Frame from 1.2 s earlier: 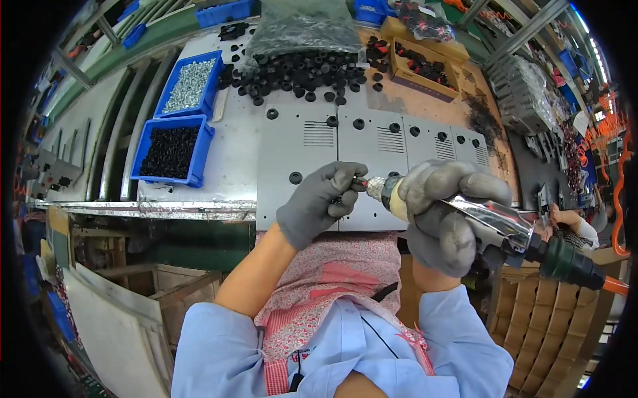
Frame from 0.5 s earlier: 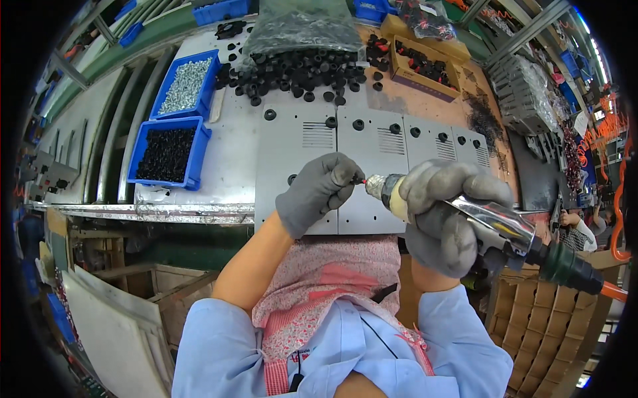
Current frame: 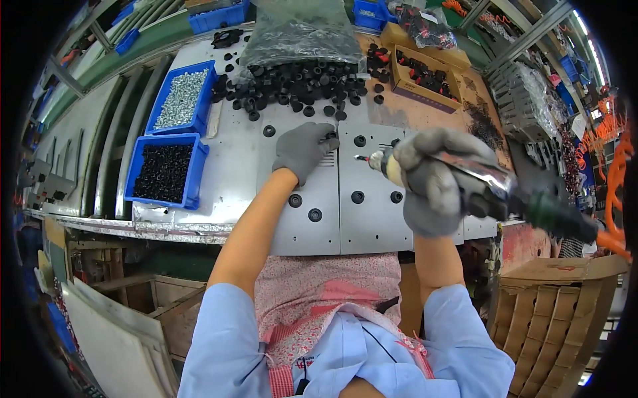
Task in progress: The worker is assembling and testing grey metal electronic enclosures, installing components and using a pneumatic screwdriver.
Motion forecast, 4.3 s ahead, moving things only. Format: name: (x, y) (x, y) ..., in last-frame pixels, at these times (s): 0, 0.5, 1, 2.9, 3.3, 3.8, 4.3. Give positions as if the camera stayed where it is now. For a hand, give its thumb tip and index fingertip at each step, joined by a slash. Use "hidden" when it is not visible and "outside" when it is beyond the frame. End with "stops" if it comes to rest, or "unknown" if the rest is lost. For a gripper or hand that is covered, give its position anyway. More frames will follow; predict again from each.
pneumatic screwdriver: (474, 184) (376, 89) (389, 90) (495, 270) (487, 282) (501, 234) (427, 117)
left hand: (334, 143)/(328, 130) (335, 139)/(328, 133) (335, 135)/(329, 129) (352, 173)/(370, 205) (351, 173)/(372, 198) (356, 146)/(347, 128) (350, 140)/(343, 136)
right hand: (438, 180)/(453, 133) (340, 90)/(343, 77) (355, 90)/(356, 81) (467, 291)/(495, 232) (464, 310)/(496, 253) (481, 238)/(512, 188) (389, 106)/(395, 92)

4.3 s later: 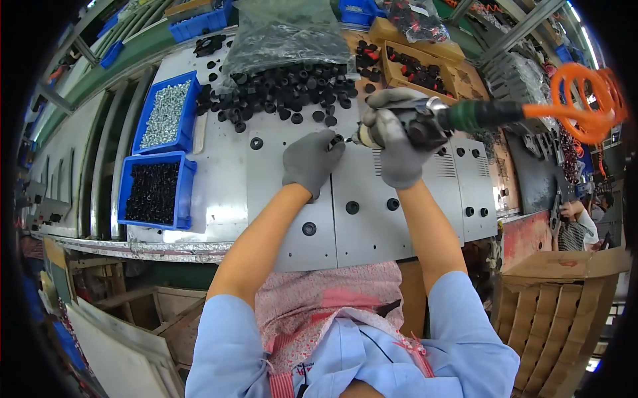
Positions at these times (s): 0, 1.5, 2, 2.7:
pneumatic screwdriver: (421, 123) (511, 278) (512, 285) (499, 294)
handful of silver screws: hidden (350, 193) (358, 226) (363, 226)
left hand: (341, 147)/(332, 142) (344, 167)/(365, 169) (366, 194)/(376, 206) (372, 187)/(387, 212)
right hand: (378, 114)/(384, 98) (487, 289)/(514, 243) (488, 299)/(511, 246) (473, 312)/(499, 257)

